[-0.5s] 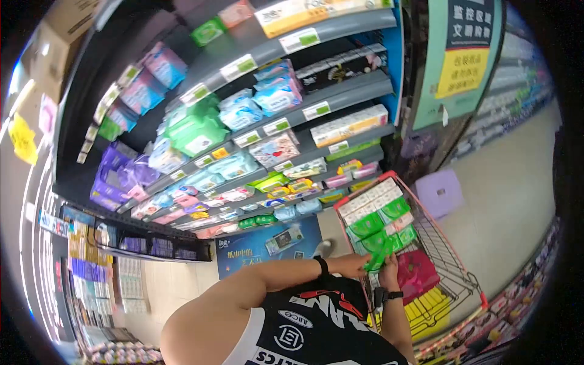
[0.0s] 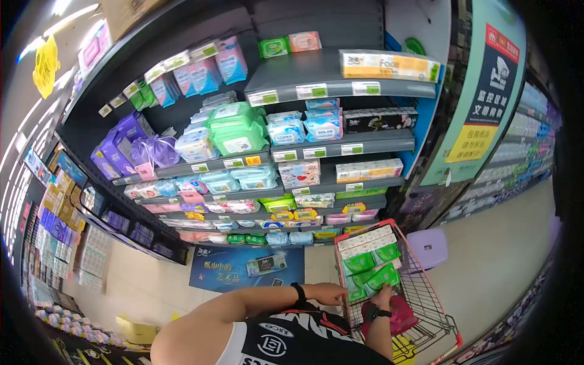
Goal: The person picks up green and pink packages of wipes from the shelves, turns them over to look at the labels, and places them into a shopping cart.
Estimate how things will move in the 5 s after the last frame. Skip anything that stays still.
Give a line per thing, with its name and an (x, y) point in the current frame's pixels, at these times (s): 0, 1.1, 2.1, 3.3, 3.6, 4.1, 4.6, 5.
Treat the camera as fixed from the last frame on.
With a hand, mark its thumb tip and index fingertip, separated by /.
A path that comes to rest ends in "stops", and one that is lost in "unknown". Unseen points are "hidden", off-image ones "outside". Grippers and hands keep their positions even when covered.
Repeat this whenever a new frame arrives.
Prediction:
green wipes packet: (382, 278) (365, 257) stops
green wipes packet: (148, 94) (148, 94) (148, 94) (128, 108) (114, 120) (130, 156) (165, 220) (166, 241)
left hand: (340, 305)/(343, 298) (197, 280)/(199, 278) (120, 179)/(127, 176) (124, 112)/(128, 112) (110, 127)/(113, 124) (129, 170)/(136, 162) (153, 229)/(157, 225) (161, 248)/(178, 245)
right hand: (385, 282)/(384, 278) (227, 269)/(234, 264) (199, 233)/(204, 230) (213, 237)/(225, 236) (200, 232)/(209, 232) (182, 224)/(188, 224) (175, 229)/(183, 229) (173, 246)/(180, 244)

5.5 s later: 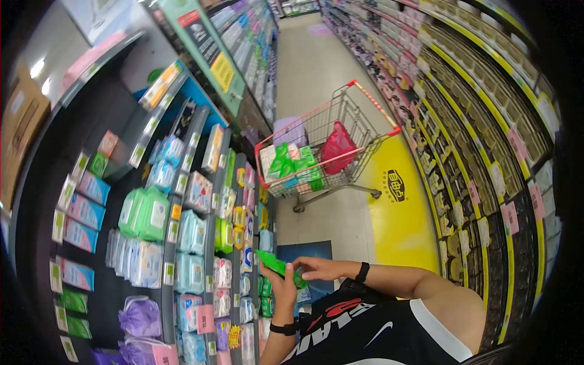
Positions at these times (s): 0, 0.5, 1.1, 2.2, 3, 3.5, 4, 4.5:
green wipes packet: (279, 268) (353, 230) (349, 220) (241, 190) (268, 146) (267, 152) hidden hidden
left hand: (287, 264)/(262, 257) (346, 235)/(345, 227) (342, 223)/(339, 221) (247, 200)/(245, 197) (259, 164)/(256, 161) (251, 173)/(247, 173) (248, 175)/(246, 179) (240, 197)/(238, 198)
right hand: (300, 280)/(291, 267) (362, 233)/(355, 227) (350, 226)/(345, 215) (252, 189)/(251, 193) (269, 149)/(278, 147) (269, 164)/(273, 160) (266, 173)/(263, 165) (244, 175)/(242, 175)

